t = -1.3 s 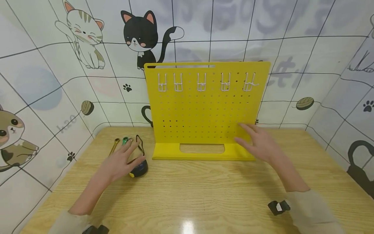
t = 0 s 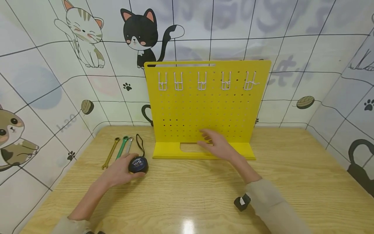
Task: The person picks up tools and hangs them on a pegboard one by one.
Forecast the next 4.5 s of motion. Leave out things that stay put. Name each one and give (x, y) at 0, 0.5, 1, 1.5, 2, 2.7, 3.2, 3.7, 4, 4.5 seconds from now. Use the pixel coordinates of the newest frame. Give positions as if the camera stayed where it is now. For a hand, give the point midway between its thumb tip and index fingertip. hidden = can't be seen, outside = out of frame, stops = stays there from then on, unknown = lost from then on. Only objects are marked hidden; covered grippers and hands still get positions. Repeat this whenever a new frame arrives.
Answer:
black tape measure: (138, 166) (139, 166) (141, 164) (144, 162) (148, 163) (150, 163) (152, 159) (155, 152) (158, 147) (162, 140)
left hand: (144, 165) (145, 166) (148, 165) (150, 163) (154, 164) (156, 165) (159, 160) (161, 152) (164, 147) (168, 141)
right hand: (201, 137) (187, 139) (171, 144) (155, 147) (150, 147) (152, 139) (152, 133) (155, 124) (158, 118) (164, 109)

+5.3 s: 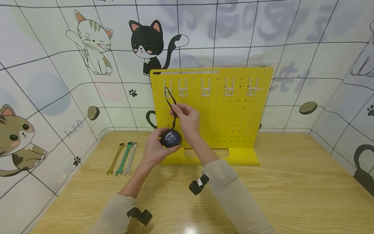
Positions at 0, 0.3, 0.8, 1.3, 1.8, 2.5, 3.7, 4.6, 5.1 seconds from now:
left hand: (177, 139) (176, 138) (176, 139) (175, 139) (176, 140) (174, 139) (165, 141) (146, 153) (136, 162)
right hand: (174, 106) (174, 106) (173, 107) (172, 110) (172, 113) (173, 115) (185, 125) (182, 136) (175, 143)

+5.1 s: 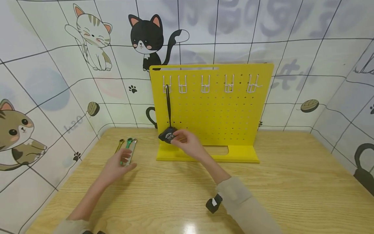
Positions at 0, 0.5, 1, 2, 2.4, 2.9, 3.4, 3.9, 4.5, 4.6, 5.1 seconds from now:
silver wrench: (131, 151) (131, 151) (132, 154) (139, 153) (144, 156) (144, 154) (147, 148) (153, 138) (165, 129) (167, 127) (177, 116)
left hand: (136, 158) (130, 165) (128, 169) (136, 170) (142, 174) (146, 174) (151, 171) (158, 161) (170, 151) (173, 150) (182, 139)
right hand: (175, 140) (169, 142) (161, 145) (150, 153) (146, 158) (144, 156) (147, 148) (153, 138) (165, 129) (168, 128) (177, 117)

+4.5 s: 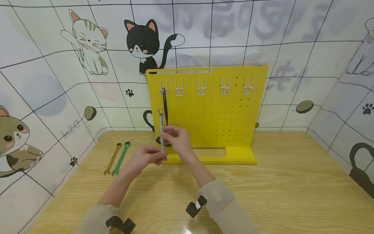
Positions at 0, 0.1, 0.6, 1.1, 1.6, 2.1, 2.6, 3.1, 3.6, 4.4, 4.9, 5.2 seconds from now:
silver wrench: (162, 132) (164, 130) (173, 119) (176, 111) (178, 110) (180, 109) stops
left hand: (168, 155) (170, 153) (180, 142) (183, 135) (185, 132) (186, 130) (184, 128) (184, 127) (181, 127) (181, 133) (175, 140) (169, 143)
right hand: (162, 132) (165, 131) (174, 119) (177, 112) (179, 110) (181, 110) (181, 110) (181, 110) (183, 111) (192, 116) (193, 122) (193, 128)

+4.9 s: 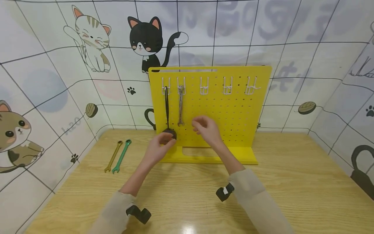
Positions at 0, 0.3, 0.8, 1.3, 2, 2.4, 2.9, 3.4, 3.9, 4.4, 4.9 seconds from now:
green wrench: (122, 156) (122, 156) (122, 156) (122, 156) (122, 156) (125, 155) (128, 156) (131, 159) (136, 162) (145, 162) (148, 156)
left hand: (176, 139) (170, 142) (154, 148) (138, 155) (122, 164) (119, 168) (122, 171) (128, 174) (138, 177) (145, 177) (149, 176)
right hand: (194, 121) (194, 127) (191, 133) (186, 138) (174, 146) (165, 148) (156, 152) (148, 159) (143, 162) (143, 164) (144, 153)

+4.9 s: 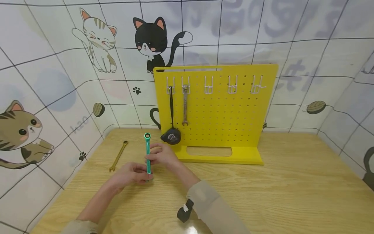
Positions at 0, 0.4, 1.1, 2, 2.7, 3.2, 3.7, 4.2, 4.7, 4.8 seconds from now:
green wrench: (148, 155) (152, 149) (170, 138) (197, 125) (210, 112) (212, 109) (210, 108) stops
left hand: (154, 174) (159, 170) (175, 161) (200, 148) (211, 136) (214, 131) (213, 129) (211, 126) stops
right hand: (149, 152) (151, 146) (169, 136) (197, 122) (210, 110) (212, 106) stops

